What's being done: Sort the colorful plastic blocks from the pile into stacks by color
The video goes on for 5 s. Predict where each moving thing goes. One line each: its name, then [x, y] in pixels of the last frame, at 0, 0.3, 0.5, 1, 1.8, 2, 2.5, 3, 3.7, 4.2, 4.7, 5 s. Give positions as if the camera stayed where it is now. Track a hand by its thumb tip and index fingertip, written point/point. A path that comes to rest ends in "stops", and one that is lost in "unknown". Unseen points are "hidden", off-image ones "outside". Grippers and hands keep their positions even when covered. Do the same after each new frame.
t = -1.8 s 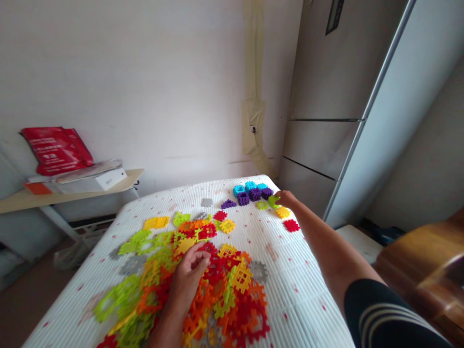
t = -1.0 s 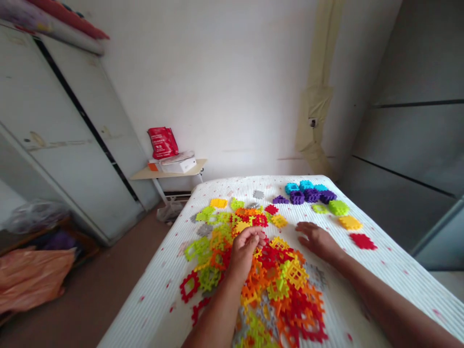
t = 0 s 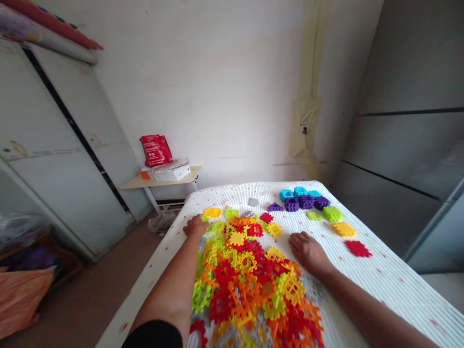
lime green solid square block: [204, 219] [208, 220] [216, 218] [250, 243] [258, 255] [257, 256] [301, 220] [332, 208] [330, 209] [329, 209] [333, 210] [333, 210]
left hand: [208, 222]/[202, 218] [212, 221]/[207, 217] [223, 219]/[218, 221] [250, 248]/[247, 243] [257, 258]/[243, 232] [258, 259]/[244, 232] [260, 257]/[247, 235] [260, 258]/[251, 241] [258, 261]/[253, 243] [257, 263]/[255, 243] [258, 264]/[259, 247] [255, 260]/[260, 253]
right hand: [293, 244]/[292, 249] [292, 243]/[292, 249] [292, 243]/[292, 249] [292, 243]/[292, 247] [265, 270]/[256, 245] [262, 269]/[253, 248] [306, 229]/[298, 212] [340, 215]/[331, 201] [333, 212]/[327, 199] [326, 212]/[336, 210] [311, 223]/[309, 212] [299, 244]/[297, 246]

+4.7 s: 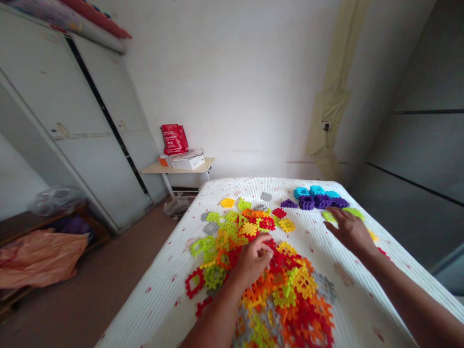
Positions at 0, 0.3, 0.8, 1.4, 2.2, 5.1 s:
lime green solid square block: [213, 217] [213, 217] [213, 217] [215, 217] [234, 213] [353, 212]
left hand: [270, 254]/[272, 239] [269, 250]/[274, 244] [238, 226]/[243, 221] [216, 219]/[213, 214] [225, 216]/[227, 216] [222, 227]/[227, 224]
right hand: [327, 222]/[326, 212] [312, 242]/[310, 244] [312, 241]/[311, 243] [312, 240]/[310, 242] [313, 240]/[311, 241] [313, 243]/[308, 245]

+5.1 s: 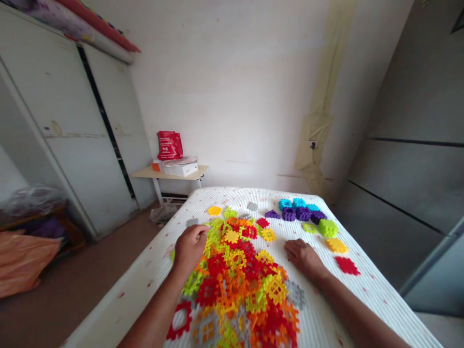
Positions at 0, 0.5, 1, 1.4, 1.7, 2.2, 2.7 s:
lime green window block: [230, 214] [235, 208] [229, 215] [223, 223] [222, 244] [219, 257] [219, 257]
gray square block: [246, 217] [246, 217] [246, 217] [246, 217] [246, 217] [243, 217] [233, 229]
left hand: [204, 232]/[210, 230] [239, 211]/[238, 207] [236, 215]/[235, 211] [225, 222]/[226, 219] [214, 246]/[226, 243] [210, 261]/[219, 258] [211, 260]/[219, 255]
right hand: [290, 253]/[286, 255] [290, 252]/[284, 252] [289, 250]/[286, 252] [289, 249]/[288, 253] [281, 241]/[274, 237] [246, 222]/[249, 218] [250, 238]/[241, 232]

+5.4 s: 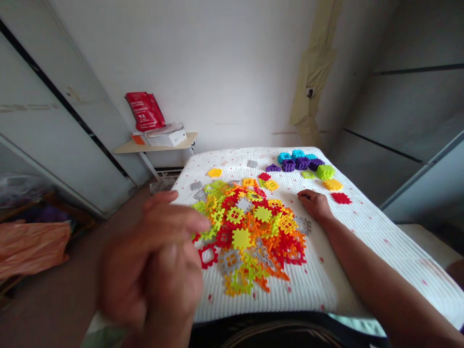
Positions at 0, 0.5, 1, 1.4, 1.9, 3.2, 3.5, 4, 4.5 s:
lime green window block: hidden hidden [232, 188] [236, 182] [233, 180] [252, 194] [248, 203] hidden hidden

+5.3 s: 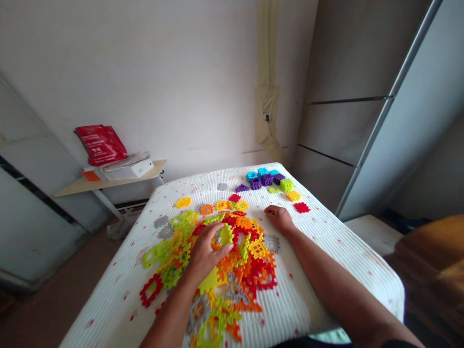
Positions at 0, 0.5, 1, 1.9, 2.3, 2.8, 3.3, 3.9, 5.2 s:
lime green solid square block: [226, 235] [198, 223] [204, 232] [203, 236] [209, 233] [280, 178] [284, 180] stops
lime green solid square block: [209, 280] [209, 280] [209, 280] [209, 280] [209, 280] [209, 280] [209, 280] [209, 280] [206, 263]
left hand: [227, 242]/[223, 225] [201, 231]/[196, 218] [207, 241]/[203, 222] [201, 235]/[185, 220] [208, 233]/[190, 218] [196, 232]/[185, 220] [198, 230]/[189, 223] [200, 230]/[191, 223] [202, 278]/[204, 253]
right hand: [269, 214]/[264, 214] [269, 214]/[264, 214] [269, 215]/[265, 214] [208, 250]/[204, 233] [211, 244]/[207, 228] [282, 186]/[277, 175] [289, 186]/[282, 177] [289, 187]/[281, 178] [270, 218]/[268, 220]

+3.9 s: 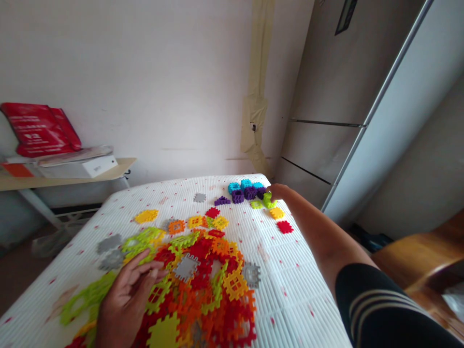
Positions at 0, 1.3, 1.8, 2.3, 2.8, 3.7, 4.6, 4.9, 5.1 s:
lime green solid square block: [164, 333] [162, 319] [178, 257] [182, 260] [266, 193] [268, 197] [264, 202] stops
pile of colorful plastic blocks: [181, 298] [181, 298] [181, 298] [181, 298] [181, 298] [181, 298] [178, 305] [178, 284] [175, 278]
left hand: [158, 267]/[149, 253] [151, 346]/[161, 300] [173, 262]/[172, 246] [178, 262]/[166, 240] [159, 262]/[143, 244] [155, 265]/[148, 247] outside outside/[191, 319] [177, 329]/[190, 298]
right hand: [273, 204]/[265, 193] [252, 242]/[249, 243] [242, 242]/[236, 238] [185, 281]/[182, 251] [268, 201]/[263, 189] [273, 202]/[266, 193] outside [206, 309]/[196, 302] [201, 278]/[194, 268]

